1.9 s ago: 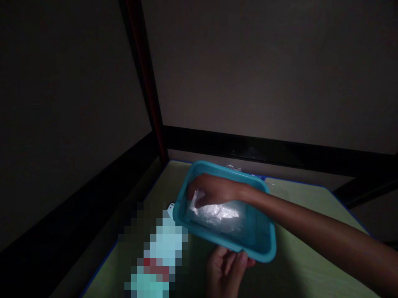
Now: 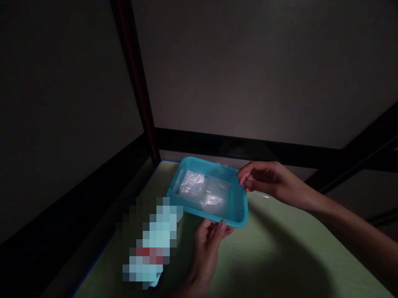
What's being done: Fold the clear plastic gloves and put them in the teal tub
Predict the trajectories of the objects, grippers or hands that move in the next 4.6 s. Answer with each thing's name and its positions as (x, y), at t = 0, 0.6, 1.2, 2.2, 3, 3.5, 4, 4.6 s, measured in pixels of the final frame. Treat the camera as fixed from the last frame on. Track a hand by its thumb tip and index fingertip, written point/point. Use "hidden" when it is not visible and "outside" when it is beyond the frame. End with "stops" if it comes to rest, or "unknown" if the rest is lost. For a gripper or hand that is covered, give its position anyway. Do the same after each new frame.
teal plastic tub: (208, 192) (207, 190) (210, 194) (210, 194) (209, 193) (197, 181) (193, 181) (189, 179)
folded clear plastic glove: (192, 185) (189, 181) (191, 183) (193, 182) (192, 187) (188, 178) (186, 176) (186, 173)
clear plastic glove: (257, 188) (257, 188) (257, 188) (257, 188) (257, 188) (257, 188) (257, 188) (253, 204)
left hand: (227, 221)/(227, 219) (227, 219)/(226, 215) (227, 221)/(228, 220) (226, 221)/(228, 217) (229, 219)/(228, 219) (215, 200)/(209, 207) (212, 204)/(207, 204) (222, 215)/(214, 199)
right hand: (241, 186)/(237, 183) (201, 198)/(185, 203) (195, 201)/(182, 199) (198, 205)/(182, 205) (204, 178)/(195, 168) (286, 214)/(277, 204) (267, 228)/(261, 226) (256, 245)/(250, 224)

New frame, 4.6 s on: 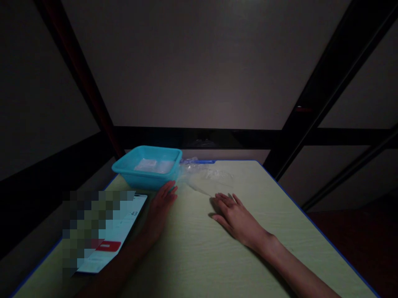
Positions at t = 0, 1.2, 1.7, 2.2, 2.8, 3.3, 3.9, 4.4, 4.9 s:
clear plastic glove: (210, 182) (214, 233) (221, 241) (206, 222) (198, 212) (212, 218) (212, 252) (204, 246) (208, 249)
left hand: (175, 192)/(174, 183) (204, 277)/(221, 260) (205, 270)/(211, 274) (189, 212)/(182, 219) (173, 204)/(172, 212) (180, 208)/(174, 212) (193, 218)/(180, 194) (173, 211)/(172, 192) (195, 250)/(206, 224)
right hand: (212, 216)/(211, 201) (218, 219)/(216, 208) (227, 206)/(226, 211) (222, 255)/(207, 206) (227, 197)/(226, 187) (231, 203)/(240, 170) (236, 231)/(220, 192) (242, 195)/(241, 183) (238, 256)/(233, 240)

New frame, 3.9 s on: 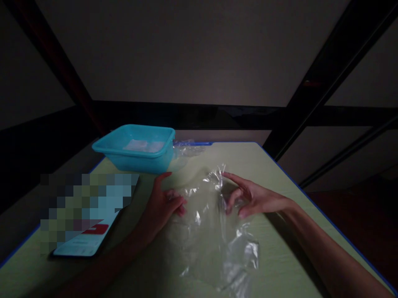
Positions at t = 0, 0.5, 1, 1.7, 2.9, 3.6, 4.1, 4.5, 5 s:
clear plastic glove: (208, 232) (200, 227) (204, 229) (201, 222) (198, 212) (198, 210) (202, 221) (219, 254) (222, 243)
left hand: (188, 199)/(174, 175) (167, 193)/(165, 173) (191, 230)/(202, 205) (188, 223)/(198, 201) (186, 215)/(192, 194) (186, 218)/(193, 195) (189, 224)/(195, 199) (206, 249)/(211, 221) (203, 248)/(211, 214)
right hand: (234, 211)/(218, 173) (241, 175)/(241, 163) (236, 235)/(231, 220) (249, 219)/(234, 209) (234, 232)/(215, 228) (227, 226)/(222, 234) (227, 220)/(222, 225) (196, 251)/(188, 201) (211, 199)/(208, 177)

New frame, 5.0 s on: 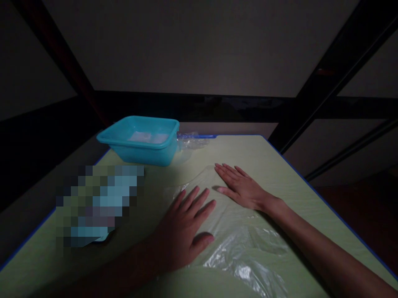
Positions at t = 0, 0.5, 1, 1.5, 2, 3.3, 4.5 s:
clear plastic glove: (227, 232) (223, 236) (218, 225) (220, 228) (218, 217) (213, 220) (211, 219)
left hand: (208, 237)/(216, 205) (204, 217)/(198, 191) (201, 215)/(195, 186) (208, 233)/(207, 197) (205, 236)/(207, 201) (195, 206)/(195, 182) (177, 248)/(184, 207)
right hand: (216, 191)/(213, 169) (198, 204)/(196, 178) (221, 173)/(220, 159) (203, 203)/(198, 181) (219, 182)/(212, 167) (227, 194)/(221, 173) (247, 275)/(231, 201)

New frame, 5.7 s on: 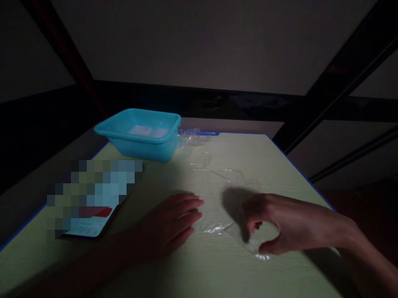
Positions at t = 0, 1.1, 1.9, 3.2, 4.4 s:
clear plastic glove: (216, 203) (208, 196) (206, 195) (206, 213) (206, 218)
left hand: (190, 223)/(201, 217) (197, 243)/(214, 243) (201, 250)/(213, 248) (180, 202)/(188, 194) (179, 199)/(187, 187)
right hand: (257, 246)/(249, 240) (240, 200)/(227, 197) (229, 216)/(221, 205) (207, 167)/(201, 160) (217, 203)/(208, 185)

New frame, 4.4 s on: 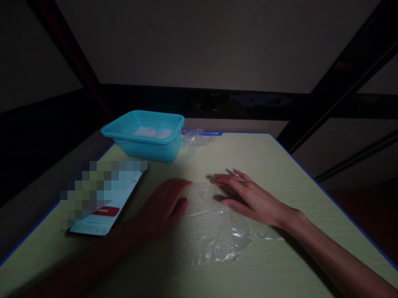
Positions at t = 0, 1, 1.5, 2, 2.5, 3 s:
clear plastic glove: (211, 218) (212, 206) (210, 207) (217, 213) (235, 232) (231, 229)
left hand: (184, 199)/(192, 187) (181, 194)/(188, 183) (175, 189)/(180, 179) (188, 220)/(204, 217) (222, 280)/(238, 280) (197, 218)/(214, 197)
right hand: (223, 203)/(213, 185) (242, 180)/(231, 171) (246, 181)/(237, 176) (244, 178)/(234, 171) (230, 187)/(216, 176) (251, 182)/(236, 176)

